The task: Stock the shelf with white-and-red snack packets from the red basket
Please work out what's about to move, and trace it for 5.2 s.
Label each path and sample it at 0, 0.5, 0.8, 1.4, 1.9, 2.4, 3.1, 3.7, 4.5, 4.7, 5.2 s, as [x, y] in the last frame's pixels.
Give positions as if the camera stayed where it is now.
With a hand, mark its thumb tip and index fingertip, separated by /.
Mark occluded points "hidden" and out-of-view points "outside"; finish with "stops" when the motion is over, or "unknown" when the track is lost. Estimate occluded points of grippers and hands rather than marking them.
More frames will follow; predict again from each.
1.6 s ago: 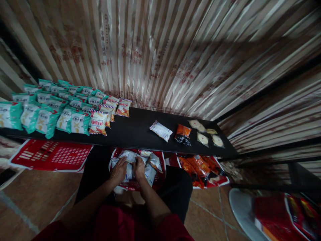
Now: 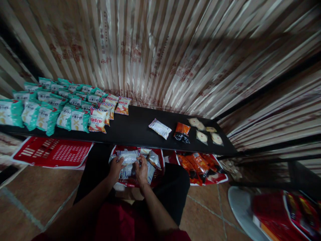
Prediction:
white-and-red snack packet: [129, 157] [129, 157] [129, 158] [130, 161] [131, 161] [133, 163] [129, 169] [125, 167] [126, 164] [127, 162] [128, 159]
left hand: [123, 157]/[122, 157] [123, 159]/[122, 157] [123, 161]/[122, 158] [126, 166]/[123, 163] [124, 169]/[125, 160] [128, 173]/[134, 166] [125, 177]/[131, 167] [126, 165]/[126, 159] [128, 153]/[128, 153] [126, 149]/[126, 151] [124, 151]/[125, 155]
right hand: [138, 162]/[137, 160] [137, 161]/[139, 158] [136, 160]/[135, 161] [138, 159]/[138, 161] [137, 160]/[137, 161] [139, 160]/[138, 160] [136, 160]/[134, 165] [134, 161]/[134, 158] [129, 163]/[128, 161] [131, 160]/[129, 159] [132, 157]/[130, 158]

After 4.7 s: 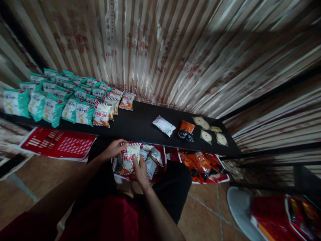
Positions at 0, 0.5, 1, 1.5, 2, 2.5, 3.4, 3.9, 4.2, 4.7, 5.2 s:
white-and-red snack packet: [131, 157] [131, 154] [132, 149] [130, 146] [130, 142] [131, 130] [130, 119] [130, 114] [130, 111] [129, 108] [127, 105]
left hand: [130, 145]/[129, 146] [128, 146]/[128, 150] [130, 154]/[131, 152] [127, 148]/[127, 148] [126, 144]/[127, 143] [123, 137]/[124, 134] [122, 127]/[123, 122] [124, 127]/[126, 120] [125, 126]/[127, 118] [125, 122]/[126, 115] [125, 120]/[126, 113]
right hand: [135, 156]/[132, 154] [136, 153]/[133, 153] [136, 148]/[134, 149] [134, 147]/[130, 147] [128, 148]/[129, 144] [129, 138]/[131, 134] [129, 126]/[130, 124] [129, 121]/[130, 119] [130, 118]/[131, 117] [128, 114]/[130, 113] [127, 112]/[129, 110]

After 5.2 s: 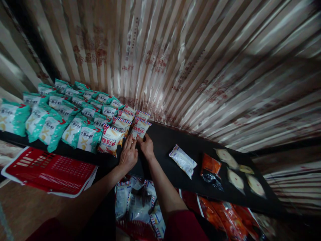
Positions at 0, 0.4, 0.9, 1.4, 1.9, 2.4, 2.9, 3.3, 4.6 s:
white-and-red snack packet: [139, 209] [139, 209] [139, 209] [139, 209] [139, 209] [140, 209] [140, 209] [142, 211] [150, 217]
left hand: [135, 149]/[137, 140] [135, 149]/[137, 139] [134, 149]/[136, 139] [135, 150]/[138, 143] [140, 173]/[144, 164] [140, 217]/[146, 203] [135, 219]/[142, 205] [137, 217]/[144, 204] [146, 217]/[147, 207]
right hand: [138, 138]/[140, 134] [138, 137]/[140, 134] [138, 138]/[142, 134] [141, 148]/[143, 142] [144, 168]/[140, 162] [149, 207]/[145, 197] [146, 216]/[144, 203] [156, 210]/[153, 199] [161, 212]/[159, 203]

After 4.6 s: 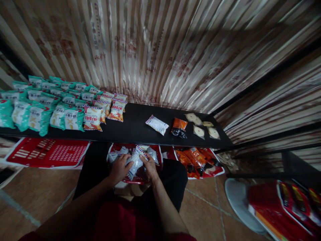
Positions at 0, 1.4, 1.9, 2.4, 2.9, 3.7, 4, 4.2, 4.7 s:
white-and-red snack packet: [134, 162] [129, 158] [130, 155] [130, 156] [125, 160] [124, 155] [124, 154] [123, 153] [126, 146]
left hand: [131, 162]/[132, 157] [129, 155]/[128, 154] [128, 154]/[126, 153] [125, 156]/[124, 156] [124, 155]/[125, 157] [124, 155]/[126, 153] [123, 155]/[125, 152] [122, 154]/[124, 151] [121, 154]/[121, 147]
right hand: [140, 155]/[141, 154] [135, 156]/[132, 153] [134, 157]/[134, 153] [136, 156]/[135, 153] [132, 158]/[131, 155] [132, 157]/[134, 152] [129, 158]/[127, 155] [126, 159]/[125, 154] [128, 152]/[128, 148]

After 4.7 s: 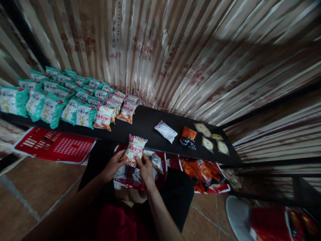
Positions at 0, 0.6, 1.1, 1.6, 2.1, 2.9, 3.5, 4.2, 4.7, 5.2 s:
white-and-red snack packet: [135, 151] [132, 145] [129, 136] [129, 128] [126, 120] [125, 117] [125, 116] [124, 115] [124, 117] [123, 118]
left hand: [130, 159]/[129, 151] [125, 156]/[124, 149] [120, 149]/[122, 141] [122, 146]/[125, 136] [122, 139]/[124, 129] [121, 135]/[123, 126] [120, 135]/[123, 126] [120, 132]/[123, 124] stops
right hand: [136, 157]/[136, 152] [133, 152]/[133, 148] [130, 142]/[132, 138] [130, 134]/[131, 131] [128, 127]/[129, 124] [126, 123]/[127, 121] [127, 122]/[134, 117] [124, 118]/[130, 113] [135, 111]/[136, 110] unknown

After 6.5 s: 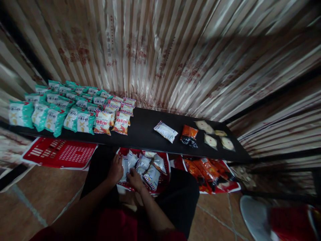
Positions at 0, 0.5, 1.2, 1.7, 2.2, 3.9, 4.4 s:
white-and-red snack packet: [123, 170] [123, 170] [126, 163] [131, 164] [134, 162] [133, 174] [132, 176]
left hand: [120, 165]/[123, 158] [120, 165]/[124, 160] [121, 160]/[122, 157] [122, 162]/[122, 159] [129, 162]/[126, 161] [129, 185]/[136, 176] [130, 185]/[134, 177]

